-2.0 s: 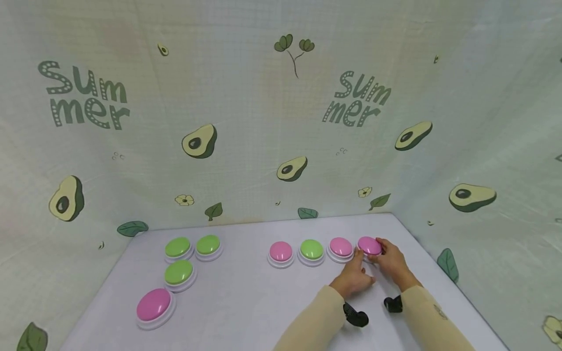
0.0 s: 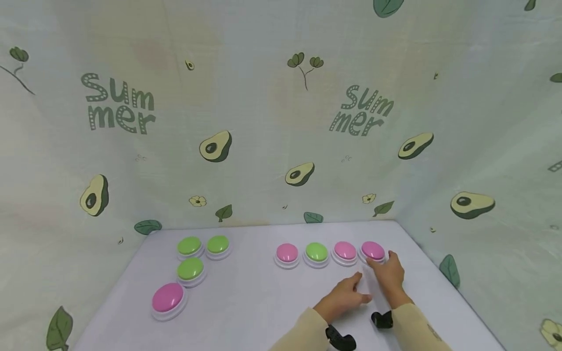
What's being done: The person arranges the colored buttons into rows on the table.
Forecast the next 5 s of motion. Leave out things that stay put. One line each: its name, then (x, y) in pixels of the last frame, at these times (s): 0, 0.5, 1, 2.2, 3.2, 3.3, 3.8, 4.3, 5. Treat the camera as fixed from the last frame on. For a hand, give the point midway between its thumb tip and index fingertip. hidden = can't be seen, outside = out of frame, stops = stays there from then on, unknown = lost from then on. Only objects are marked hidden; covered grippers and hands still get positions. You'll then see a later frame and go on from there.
pink button with white base: (169, 299) (169, 299) (169, 299) (176, 300) (213, 288) (222, 288) (268, 284) (291, 283) (293, 284)
left hand: (371, 290) (323, 312) (231, 298) (167, 308) (208, 294) (218, 294) (264, 290) (289, 289) (289, 289)
right hand: (386, 260) (325, 257) (245, 285) (185, 304) (217, 293) (226, 293) (272, 290) (297, 289) (298, 289)

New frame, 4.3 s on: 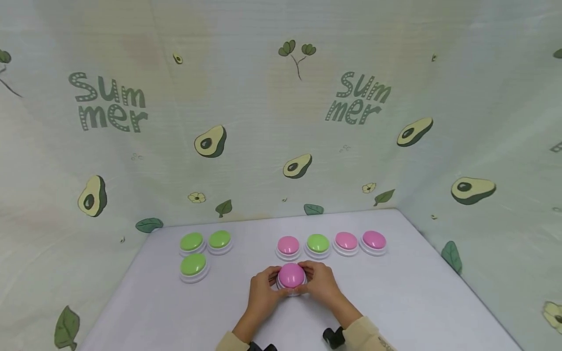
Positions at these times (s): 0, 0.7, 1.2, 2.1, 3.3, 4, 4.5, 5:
green button with white base: (193, 266) (193, 266) (193, 266) (193, 266) (193, 266) (191, 268) (198, 272) (205, 281)
left hand: (289, 283) (290, 283) (290, 284) (285, 287) (176, 275) (185, 274) (193, 280) (200, 287)
right hand: (297, 282) (299, 282) (299, 284) (300, 283) (252, 277) unknown

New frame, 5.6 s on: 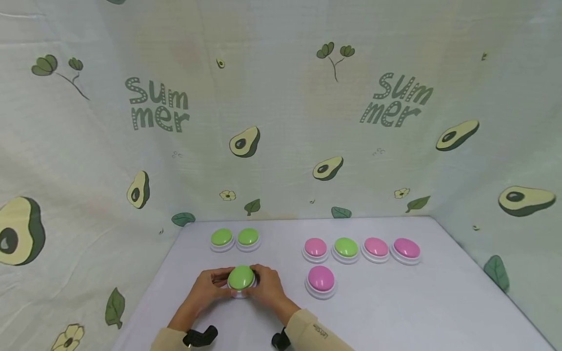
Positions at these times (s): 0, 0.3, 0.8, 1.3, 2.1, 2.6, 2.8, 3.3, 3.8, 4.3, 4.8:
green button with white base: (241, 279) (247, 280) (262, 276) (289, 268) (342, 264) (358, 272) stops
left hand: (235, 286) (239, 287) (255, 283) (282, 273) (338, 272) (358, 283) (359, 286) (359, 290) (360, 292) (361, 296) (360, 298)
right hand: (246, 284) (250, 284) (266, 281) (294, 274) (350, 271) (364, 277) (364, 279) stops

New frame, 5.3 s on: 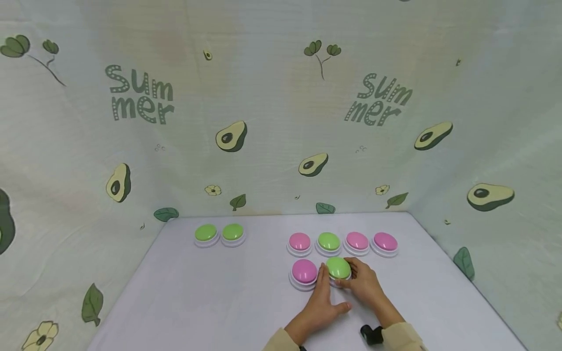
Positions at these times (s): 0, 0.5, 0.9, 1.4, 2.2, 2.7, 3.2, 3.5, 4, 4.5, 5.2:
green button with white base: (233, 234) (233, 234) (233, 234) (233, 234) (233, 232) (235, 237) (240, 249) (243, 256) (244, 264) (244, 267) (259, 260)
left hand: (341, 288) (335, 296) (285, 273) (226, 248) (229, 235) (230, 240) (236, 252) (239, 260) (238, 269) (239, 273) (254, 265)
right hand: (343, 274) (343, 268) (316, 254) (261, 270) (246, 269) (248, 269) (249, 267) (251, 266) (252, 269) (251, 272) (264, 265)

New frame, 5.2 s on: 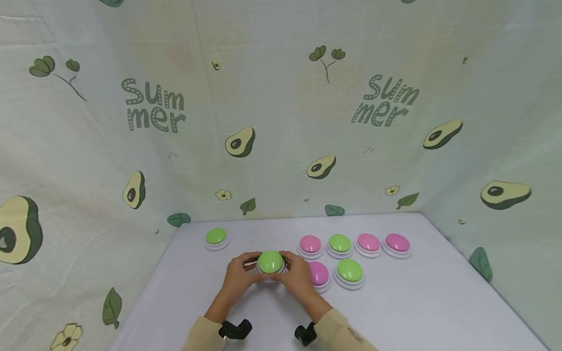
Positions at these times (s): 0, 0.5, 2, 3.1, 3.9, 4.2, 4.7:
green button with white base: (270, 263) (305, 257) (383, 264) (381, 265) (382, 267) stops
left hand: (265, 268) (299, 263) (385, 281) (384, 288) (383, 294) (376, 316) (287, 292)
right hand: (275, 268) (310, 262) (390, 270) (387, 271) (390, 271) (391, 269) (348, 260)

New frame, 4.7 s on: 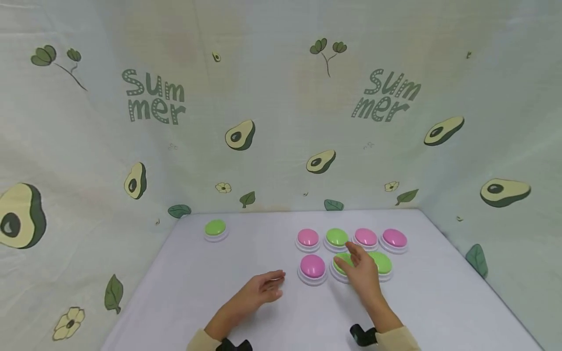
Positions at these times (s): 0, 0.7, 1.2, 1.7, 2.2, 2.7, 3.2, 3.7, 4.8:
green button with white base: (215, 229) (215, 229) (215, 232) (218, 230) (228, 235) (243, 251) (253, 268) (259, 270) (342, 252)
left hand: (283, 285) (215, 244) (209, 238) (212, 235) (222, 239) (239, 256) (250, 273) (256, 274) (336, 258)
right hand: (345, 254) (272, 271) (260, 277) (261, 275) (258, 269) (258, 269) (259, 276) (263, 275) (347, 258)

